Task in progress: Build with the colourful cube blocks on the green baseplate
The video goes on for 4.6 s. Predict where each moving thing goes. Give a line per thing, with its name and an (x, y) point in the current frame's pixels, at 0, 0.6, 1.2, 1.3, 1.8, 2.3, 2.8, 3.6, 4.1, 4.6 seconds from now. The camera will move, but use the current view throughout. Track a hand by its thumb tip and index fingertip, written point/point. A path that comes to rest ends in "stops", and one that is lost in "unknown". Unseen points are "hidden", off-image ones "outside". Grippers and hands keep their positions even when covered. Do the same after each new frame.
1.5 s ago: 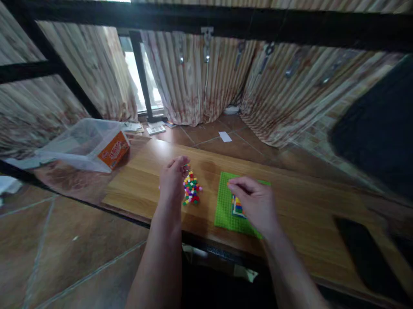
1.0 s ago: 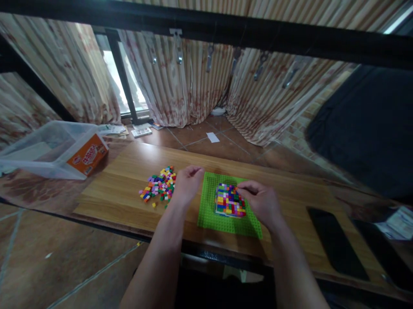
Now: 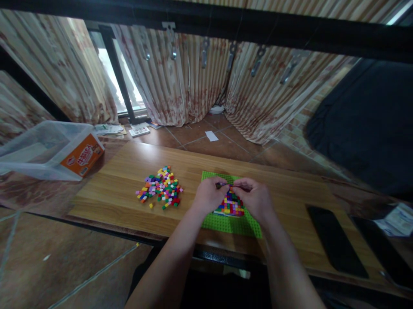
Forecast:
small red block: hidden hidden hidden hidden hidden (175, 202) (178, 203) (211, 192) (232, 185) hidden
left hand: (227, 187)/(230, 186) (228, 188)/(232, 187) (219, 178)/(224, 178) (212, 171)/(216, 172) (161, 157)/(164, 159) (161, 159)/(162, 159) (168, 160)/(167, 159) (201, 168)/(202, 169) (219, 179)/(223, 181) (233, 186)/(237, 186)
right hand: (233, 187)/(232, 185) (234, 189)/(235, 180) (240, 181)/(242, 176) (243, 177)/(244, 174) (187, 198)/(180, 201) (176, 206)/(175, 204) (177, 206)/(178, 205) (242, 180)/(242, 178) (236, 186)/(231, 181) (236, 186)/(231, 177)

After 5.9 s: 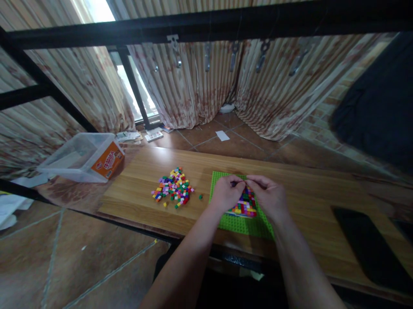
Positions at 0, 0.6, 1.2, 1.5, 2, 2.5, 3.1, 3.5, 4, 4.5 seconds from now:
small green block: (201, 197) (201, 197) (222, 192) (232, 190) (251, 185) (242, 188) hidden hidden hidden hidden
left hand: (243, 184)/(247, 187) (187, 157)/(190, 162) (195, 159)/(196, 163) (199, 159)/(199, 164) (232, 172)/(233, 176) (240, 184)/(243, 181) (244, 187)/(248, 185) (244, 186)/(248, 185) (224, 171)/(226, 170) (200, 163)/(203, 164)
right hand: (248, 180)/(246, 178) (202, 199)/(197, 200) (200, 196)/(196, 197) (207, 189)/(200, 190) (253, 186)/(250, 185) (245, 188)/(243, 186) (247, 188)/(244, 186) (247, 187)/(245, 188) (260, 176)/(258, 178) (239, 173)/(237, 173)

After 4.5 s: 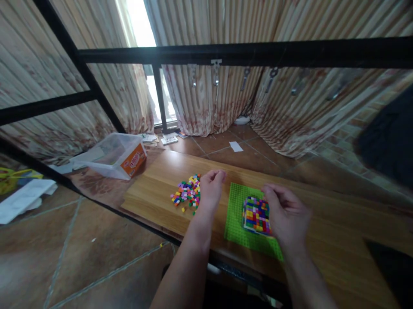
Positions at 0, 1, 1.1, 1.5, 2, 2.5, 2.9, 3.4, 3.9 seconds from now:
pile of colourful cube blocks: (188, 193) (186, 193) (187, 191) (190, 183) (190, 183) (190, 183) (191, 188) (192, 195) (190, 195)
left hand: (224, 172)/(227, 174) (177, 200)/(178, 188) (183, 197)/(183, 185) (189, 192)/(192, 187) (189, 193)/(194, 190) (191, 193)/(196, 192) (186, 191)/(192, 189) (169, 233)/(174, 228) (172, 241)/(176, 237)
right hand: (267, 188)/(263, 188) (183, 206)/(199, 184) (187, 202)/(195, 185) (194, 197)/(194, 195) (197, 198)/(196, 198) (198, 198)/(198, 199) (193, 201)/(198, 200) (204, 194)/(204, 192) (190, 214)/(199, 196)

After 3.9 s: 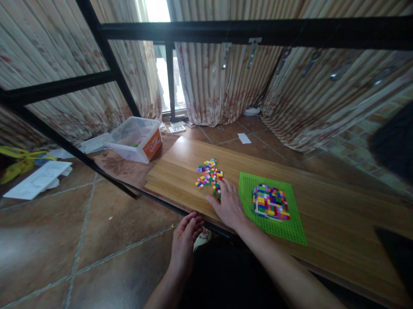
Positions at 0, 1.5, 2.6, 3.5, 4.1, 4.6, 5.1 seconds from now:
left hand: (197, 217)/(197, 214) (219, 196)/(219, 190) (317, 187)/(307, 198) (262, 175)/(259, 183) (261, 178)/(259, 185) (260, 178)/(258, 187) (261, 176)/(260, 183)
right hand: (210, 195)/(217, 180) (227, 200)/(224, 194) (311, 194)/(306, 184) (281, 186)/(275, 184) (278, 186)/(274, 185) (278, 187)/(276, 185) (282, 186)/(279, 185)

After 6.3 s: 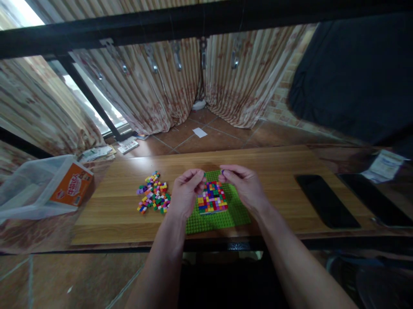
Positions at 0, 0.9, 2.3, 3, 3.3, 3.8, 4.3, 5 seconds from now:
small dark green block: (221, 171) (216, 182) hidden hidden hidden hidden hidden hidden
small dark green block: hidden hidden hidden (209, 176) (213, 180) (222, 180) (218, 182) hidden
left hand: (207, 173)/(204, 176) (202, 172)/(199, 177) (205, 175)/(203, 179) (212, 179)/(210, 175) (214, 177)/(208, 173) (199, 178)/(201, 178) (201, 184)/(205, 183) (201, 184)/(205, 183)
right hand: (222, 172)/(220, 168) (216, 183)/(217, 180) (215, 182)/(218, 176) (212, 177)/(207, 174) (213, 180)/(208, 179) (222, 181)/(221, 180) (218, 183)/(217, 181) (218, 185)/(218, 183)

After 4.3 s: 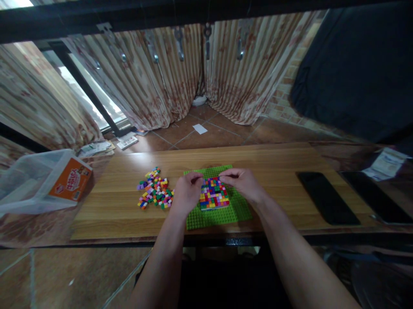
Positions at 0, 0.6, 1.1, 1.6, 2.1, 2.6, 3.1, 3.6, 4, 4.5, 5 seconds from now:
left hand: (202, 180)/(206, 179) (202, 180)/(206, 179) (202, 180)/(207, 180) (206, 170)/(208, 169) (133, 220)/(136, 217) (157, 208)/(158, 206) (155, 209)/(158, 206) (154, 209)/(158, 206) (153, 209)/(156, 206) (153, 214)/(153, 210) (153, 206)/(157, 202)
right hand: (219, 179)/(218, 177) (219, 181)/(219, 179) (225, 173)/(223, 176) (237, 162)/(236, 164) (155, 213)/(166, 189) (160, 200)/(164, 196) (162, 200)/(166, 199) (161, 200)/(167, 198) (160, 201)/(165, 199) (158, 205)/(163, 202) (159, 201)/(165, 203)

